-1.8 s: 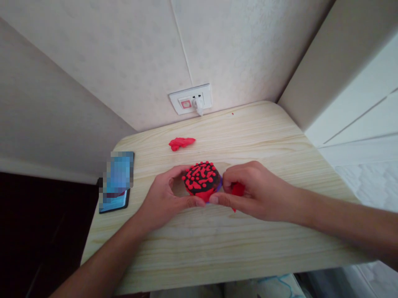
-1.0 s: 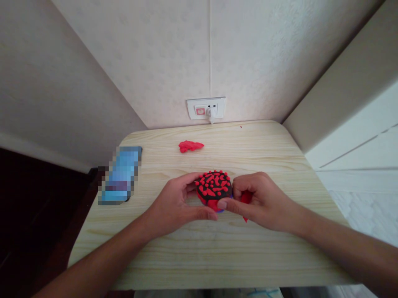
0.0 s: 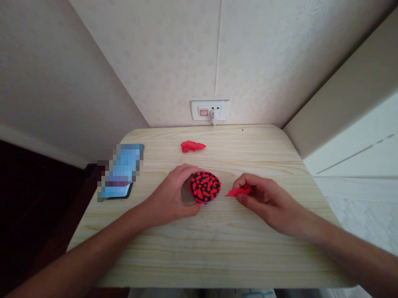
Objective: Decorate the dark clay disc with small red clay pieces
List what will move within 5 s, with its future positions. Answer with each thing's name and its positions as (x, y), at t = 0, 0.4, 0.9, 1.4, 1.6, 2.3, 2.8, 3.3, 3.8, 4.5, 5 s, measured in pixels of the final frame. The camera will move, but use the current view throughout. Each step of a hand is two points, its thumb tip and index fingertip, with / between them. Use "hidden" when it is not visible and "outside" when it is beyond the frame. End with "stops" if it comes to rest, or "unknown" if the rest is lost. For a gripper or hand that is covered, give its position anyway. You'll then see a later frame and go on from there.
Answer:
dark clay disc with red decorations: (205, 187) (199, 185) (199, 185) (199, 186) (199, 185) (199, 185) (199, 184) (205, 172) (202, 171) (205, 172) (207, 172)
small red clay strip: (240, 191) (231, 200) (222, 199) (221, 198) (221, 197) (220, 194) (219, 195) (224, 182) (231, 169) (231, 173) (231, 174)
left hand: (203, 203)/(206, 176) (191, 201)/(197, 166) (208, 209)/(193, 167) (208, 203)/(196, 168) (206, 200)/(196, 168) (208, 199)/(194, 166) (207, 199)/(194, 166) (210, 186)/(205, 152) (207, 186)/(204, 151) (211, 189)/(204, 147) (210, 189)/(204, 149)
right hand: (235, 196)/(235, 201) (228, 203)/(224, 206) (219, 202)/(219, 203) (219, 199)/(218, 202) (217, 198)/(217, 202) (217, 195)/(216, 198) (214, 198)/(215, 199) (218, 186)/(219, 185) (224, 170)/(228, 169) (219, 180)/(217, 168) (214, 184)/(211, 169)

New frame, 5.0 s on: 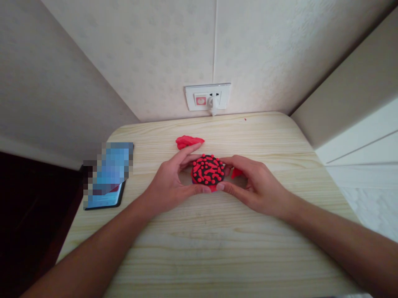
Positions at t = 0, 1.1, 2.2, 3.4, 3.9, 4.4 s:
small red clay strip: (237, 173) (239, 172) (242, 172) (239, 175) (237, 161) (231, 183)
left hand: (214, 192)/(204, 145) (215, 195)/(204, 145) (211, 197)/(204, 143) (217, 196)/(206, 145) (209, 188)/(204, 142) (204, 192)/(194, 161)
right hand: (218, 185)/(213, 167) (215, 188)/(213, 165) (219, 191)/(216, 168) (215, 195)/(214, 166) (235, 158)/(235, 152) (228, 188)/(228, 163)

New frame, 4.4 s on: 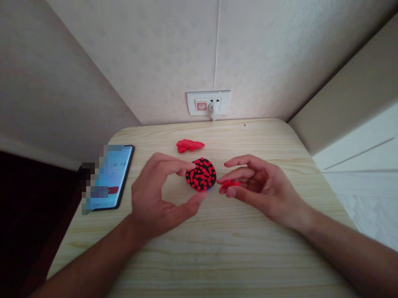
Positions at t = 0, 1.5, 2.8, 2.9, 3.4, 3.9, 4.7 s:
dark clay disc with red decorations: (201, 175) (201, 175) (202, 175) (205, 177) (212, 181) stops
small red clay strip: (229, 187) (223, 202) (225, 189) (226, 189) (230, 189) stops
left hand: (203, 196)/(193, 165) (208, 208)/(216, 201) (206, 191)/(195, 154) (208, 193)/(197, 156) (215, 196)/(203, 159) (218, 197)/(204, 161) (218, 190)/(204, 161)
right hand: (227, 192)/(227, 168) (222, 211)/(217, 204) (228, 195)/(228, 191) (228, 195)/(229, 189) (230, 193)/(232, 185) (230, 191)/(233, 185) (225, 198)/(231, 188)

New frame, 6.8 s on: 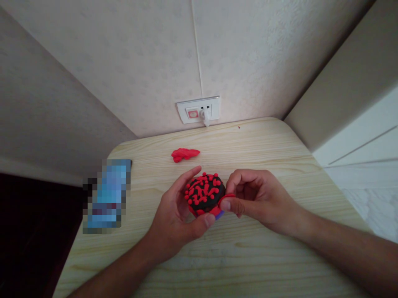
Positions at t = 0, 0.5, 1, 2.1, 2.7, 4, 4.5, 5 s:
small red clay strip: (224, 200) (220, 205) (219, 206) (218, 209) hidden hidden hidden hidden
left hand: (218, 216)/(200, 170) (217, 218)/(201, 170) (221, 215)/(195, 167) (218, 219)/(196, 167) (204, 213)/(196, 166) (218, 207)/(195, 168) (222, 214)/(195, 167) (223, 217)/(195, 167)
right hand: (222, 216)/(230, 201) (223, 217)/(227, 201) (218, 216)/(228, 208) (220, 216)/(232, 202) (223, 198)/(234, 195) (222, 216)/(234, 189) (217, 224)/(233, 192) (215, 221)/(232, 198)

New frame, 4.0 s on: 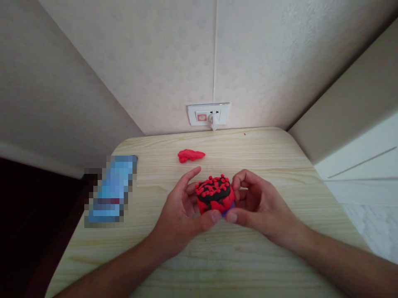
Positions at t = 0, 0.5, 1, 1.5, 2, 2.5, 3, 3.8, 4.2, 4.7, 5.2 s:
dark clay disc with red decorations: (215, 195) (217, 197) (213, 199) (214, 198) (212, 202) (209, 202) (209, 203) (210, 205) (211, 205) (209, 206) (206, 202)
left hand: (223, 210)/(200, 169) (227, 217)/(200, 169) (228, 220)/(200, 169) (223, 211)/(203, 170) (226, 223)/(202, 170) (224, 217)/(200, 169) (228, 226)/(196, 167) (222, 227)/(199, 168) (222, 228)/(199, 170) (221, 229)/(200, 170) (223, 228)/(195, 162)
right hand: (229, 219)/(239, 194) (223, 226)/(238, 196) (222, 222)/(237, 203) (221, 229)/(240, 204) (221, 228)/(239, 205) (220, 233)/(240, 209) (219, 229)/(238, 207) (227, 239)/(237, 205) (223, 243)/(238, 207) (229, 221)/(236, 202) (226, 218)/(231, 193)

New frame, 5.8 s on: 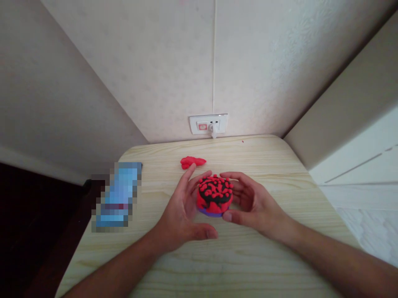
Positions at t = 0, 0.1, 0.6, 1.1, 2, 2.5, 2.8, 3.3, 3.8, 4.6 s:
dark clay disc with red decorations: (215, 195) (220, 188) (218, 185) (216, 189) stops
large red clay lump: (192, 161) (192, 161) (192, 161) (187, 161) (211, 213) (207, 223) (214, 238) (217, 233) (216, 235) (221, 237)
left hand: (218, 241)/(198, 164) (206, 217)/(196, 164) (184, 168)/(182, 153) (184, 168)/(184, 154) (205, 216)/(209, 219) (203, 220)/(203, 234) (213, 236)/(206, 250) (227, 260)/(215, 241) (223, 245)/(210, 251) (219, 231)/(213, 247)
right hand: (223, 220)/(221, 179) (227, 209)/(225, 173) (223, 201)/(227, 169) (234, 204)/(229, 169) (207, 247)/(200, 201) (217, 206)/(223, 236) (205, 254)/(221, 257) (222, 235)/(232, 256) (215, 243)/(215, 240) (223, 234)/(222, 243)

